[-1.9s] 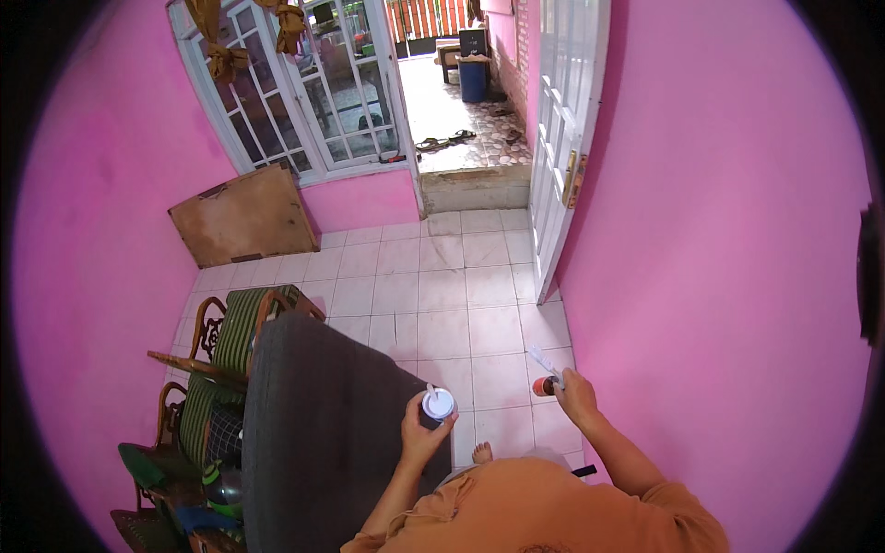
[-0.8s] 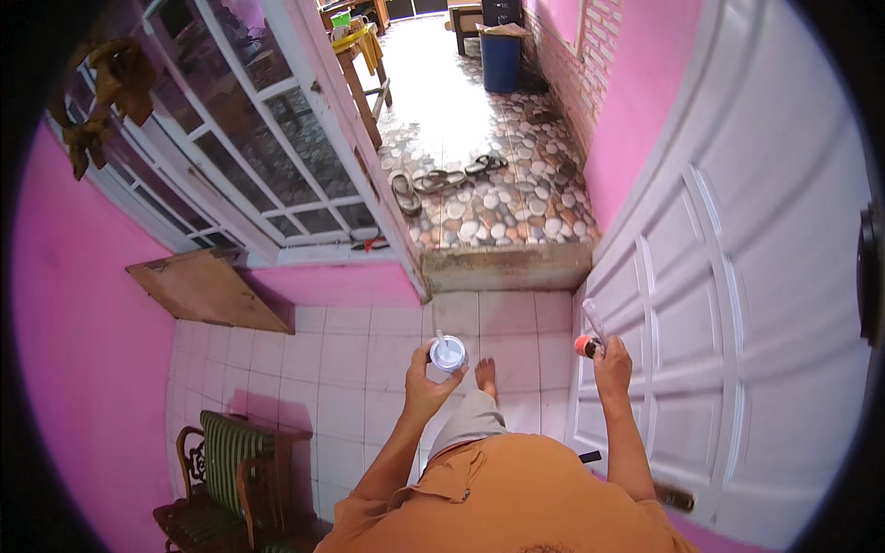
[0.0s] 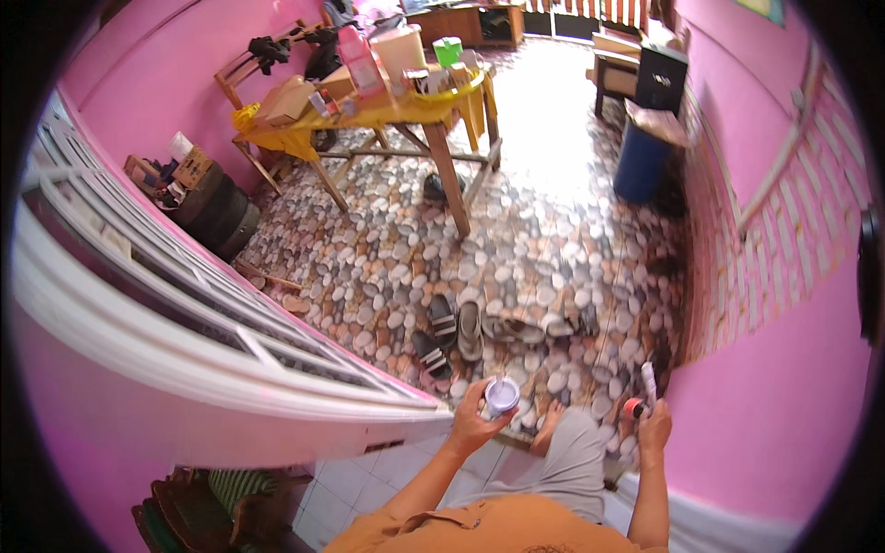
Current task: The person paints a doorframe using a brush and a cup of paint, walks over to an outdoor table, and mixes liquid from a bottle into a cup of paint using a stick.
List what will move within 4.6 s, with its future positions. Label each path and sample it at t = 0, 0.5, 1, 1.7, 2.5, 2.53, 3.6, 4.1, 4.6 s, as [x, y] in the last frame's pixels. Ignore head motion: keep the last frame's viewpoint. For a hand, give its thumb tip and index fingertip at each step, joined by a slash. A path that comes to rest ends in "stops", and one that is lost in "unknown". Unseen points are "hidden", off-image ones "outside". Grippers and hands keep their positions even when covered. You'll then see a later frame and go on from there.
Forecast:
small paint cup with stick: [501, 397] [502, 234] [419, 143] [336, 133] [303, 123] [302, 122] [308, 118] [314, 122] [316, 125]
paint-covered brush: [650, 383] [649, 281] [585, 184] [415, 109] [355, 100] [354, 100] [374, 97] stops
uncapped dark bottle with red label: [635, 409] [640, 324] [591, 233] [438, 139] [376, 121] [375, 121] [391, 123] stops
left hand: [514, 410]/[497, 381] [527, 267]/[487, 238] [450, 170]/[417, 158] [359, 156]/[334, 155] [318, 140]/[301, 143] [318, 138]/[301, 142] [320, 130]/[312, 127] [325, 134]/[319, 129] [326, 136]/[321, 130]
right hand: [646, 412]/[655, 408] [658, 314]/[666, 308] [602, 213]/[610, 206] [438, 115]/[443, 113] [369, 102]/[374, 100] [367, 101]/[374, 100] [381, 105]/[385, 102] stops

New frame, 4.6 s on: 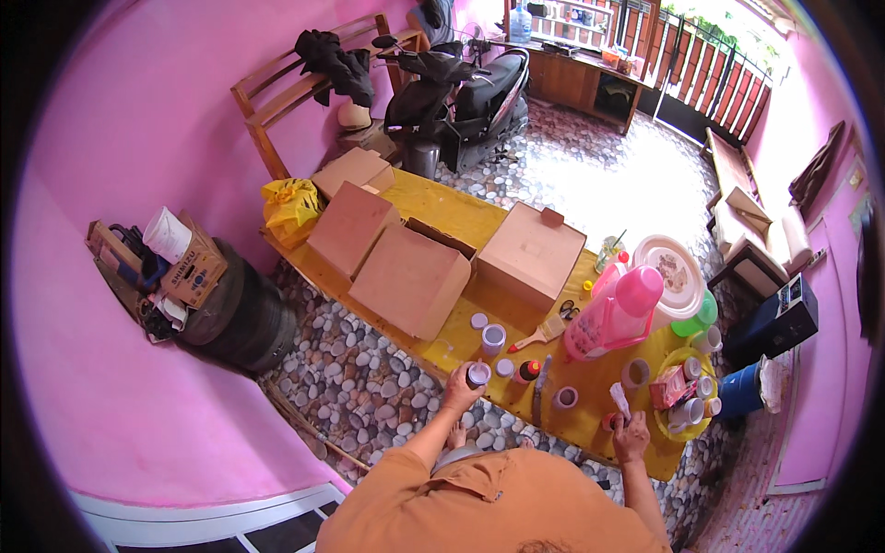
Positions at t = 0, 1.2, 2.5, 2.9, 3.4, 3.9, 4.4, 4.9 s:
paint-covered brush: [621, 401] [619, 388] [575, 384] [575, 386] [575, 381] [581, 414] stops
left hand: [486, 385]/[474, 363] [480, 380]/[468, 354] [454, 392]/[432, 362] [460, 391]/[442, 361] [523, 394]/[509, 365] [536, 383]/[517, 352] [537, 377]/[524, 352] [539, 377]/[528, 355]
right hand: [621, 416]/[630, 418] [617, 414]/[627, 408] [561, 407]/[575, 408] [560, 406]/[571, 405] [577, 397]/[572, 401] [590, 384]/[590, 386] [585, 381]/[587, 379] [563, 370]/[571, 363]

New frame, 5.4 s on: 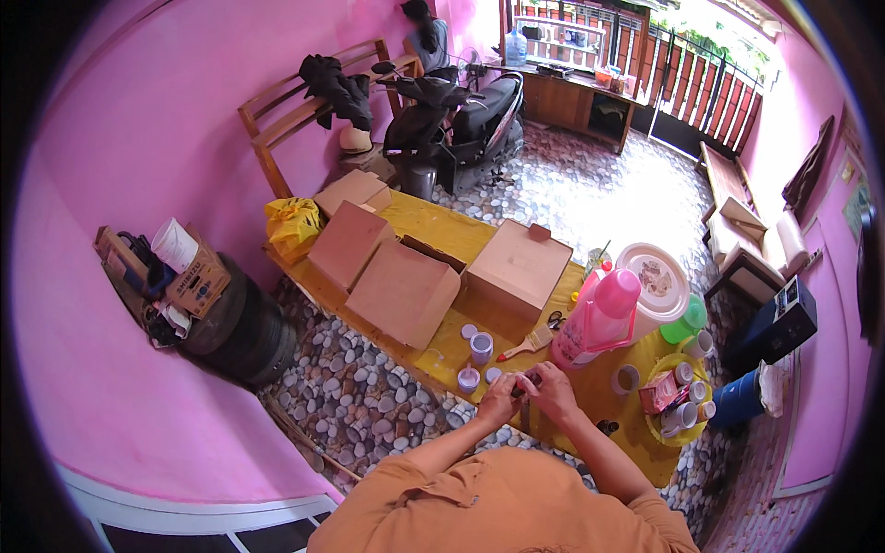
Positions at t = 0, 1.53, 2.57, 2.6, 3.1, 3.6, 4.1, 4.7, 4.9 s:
dark bottle with red and yellow cap: [523, 387] [525, 396] [528, 404] [528, 404] [523, 402] [512, 399] [510, 400] [505, 399] [499, 399]
left hand: [528, 396]/[524, 375] [531, 408]/[525, 381] [536, 413]/[529, 390] [536, 413]/[529, 390] [531, 412]/[523, 386] [522, 412]/[520, 386] [524, 419]/[517, 388] [518, 409]/[512, 384] [511, 414]/[512, 389]
right hand: [524, 379]/[531, 376] [534, 390]/[545, 383] [543, 400]/[554, 396] [544, 401]/[554, 397] [537, 399]/[551, 393] [532, 395]/[534, 387] [534, 397]/[537, 390] [525, 403]/[532, 390] [526, 399]/[528, 387]

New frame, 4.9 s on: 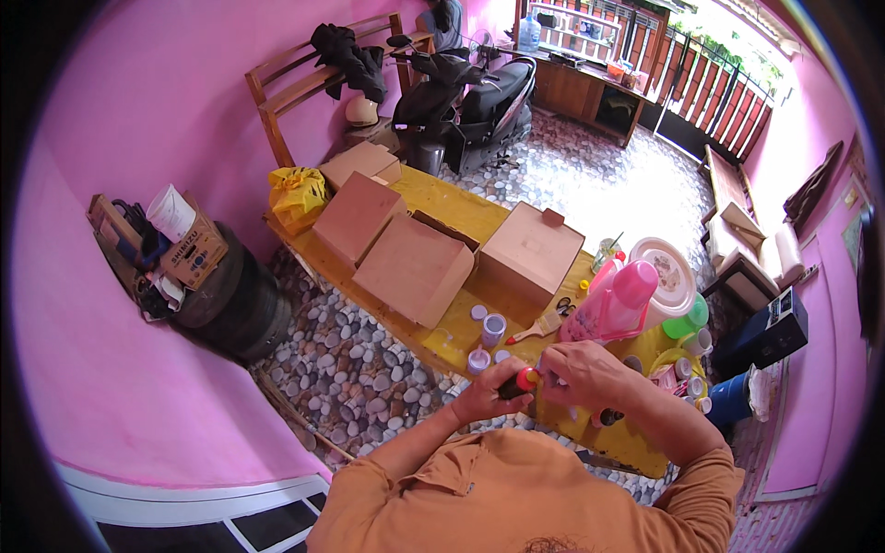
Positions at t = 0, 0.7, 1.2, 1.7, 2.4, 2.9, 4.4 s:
dark bottle with red and yellow cap: [519, 383] [520, 374] [511, 371] [509, 384] [470, 386] [462, 367] [460, 349]
left hand: [531, 399]/[533, 374] [524, 395]/[534, 363] [515, 385]/[526, 361] [512, 398]/[525, 372] [476, 403]/[488, 382] [460, 381]/[473, 349] [479, 361]/[465, 338]
right hand: [550, 384]/[553, 372] [545, 355]/[542, 344] [537, 366]/[534, 351] [534, 358]/[533, 346] [506, 391]/[504, 381] [486, 367]/[473, 347] [471, 352]/[479, 334]

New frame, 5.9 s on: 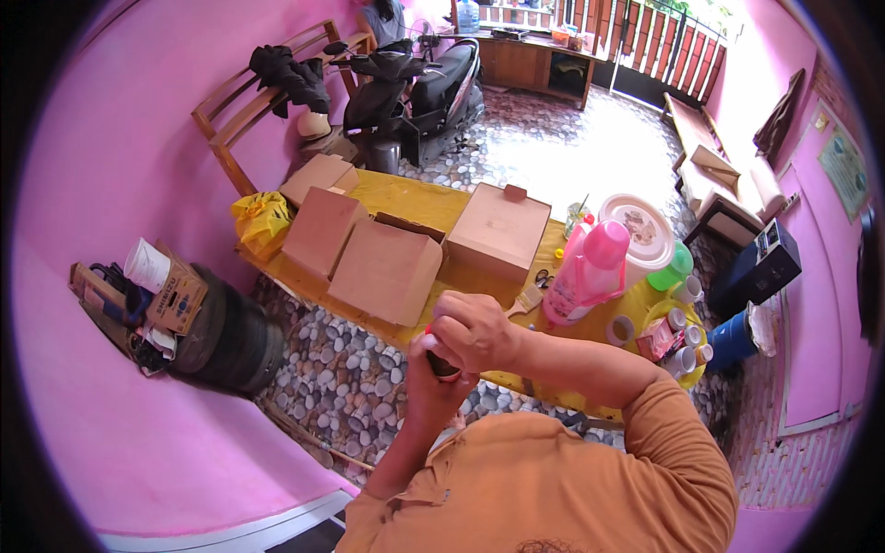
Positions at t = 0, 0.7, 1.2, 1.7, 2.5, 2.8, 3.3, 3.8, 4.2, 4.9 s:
dark bottle with red and yellow cap: [441, 359] [436, 347] [438, 345] [427, 342] [428, 336] [427, 331] [420, 320] [416, 325] stops
left hand: [471, 368]/[439, 338] [464, 354]/[430, 327] [464, 355]/[429, 324] [460, 350]/[420, 323] [457, 348]/[416, 321] [456, 346]/[416, 317] [453, 335]/[407, 309] [452, 334]/[407, 307] [445, 330]/[382, 301] [452, 336]/[408, 298]
right hand: [424, 347]/[442, 335] [445, 342]/[442, 322] [444, 334]/[447, 317] [437, 338]/[433, 318] [442, 326]/[439, 311] [438, 324]/[436, 304] [427, 310]/[427, 290] [417, 327]/[410, 293] [404, 329]/[409, 274] [419, 323]/[419, 297]

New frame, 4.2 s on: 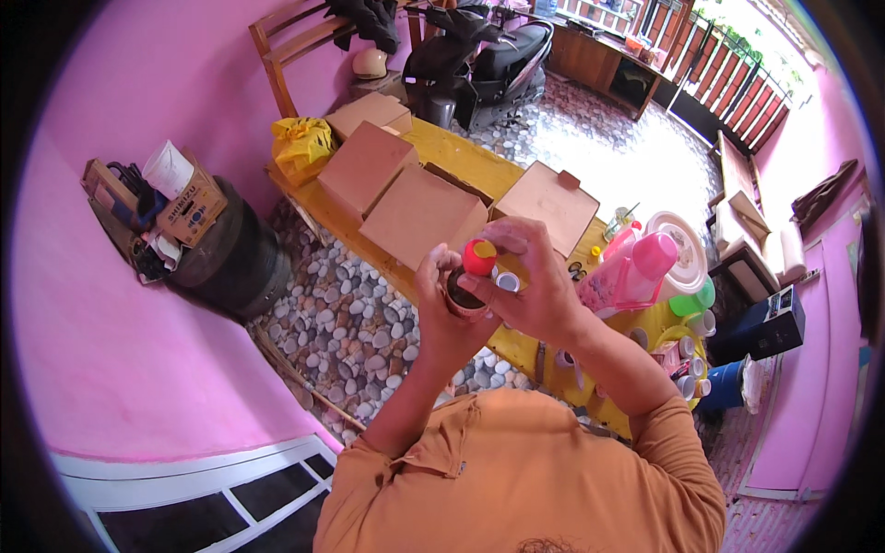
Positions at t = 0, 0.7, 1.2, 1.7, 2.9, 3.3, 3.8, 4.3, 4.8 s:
dark bottle with red and yellow cap: [470, 281] [476, 284] [479, 296] [488, 303] [492, 296] [494, 290] stops
left hand: [502, 295]/[447, 249] [506, 303]/[471, 253] [506, 314]/[483, 264] [513, 321]/[496, 278] [524, 321]/[503, 282] [525, 318]/[508, 278] [527, 303]/[505, 263] [531, 308]/[511, 265] [526, 313]/[509, 270]
right hand: [469, 283]/[495, 227] [493, 281]/[505, 253] [496, 291]/[508, 266] [505, 301]/[516, 280] [522, 281]/[530, 267] [529, 274]/[538, 256] [521, 272]/[539, 248] [527, 270]/[533, 242] [544, 282]/[545, 265]

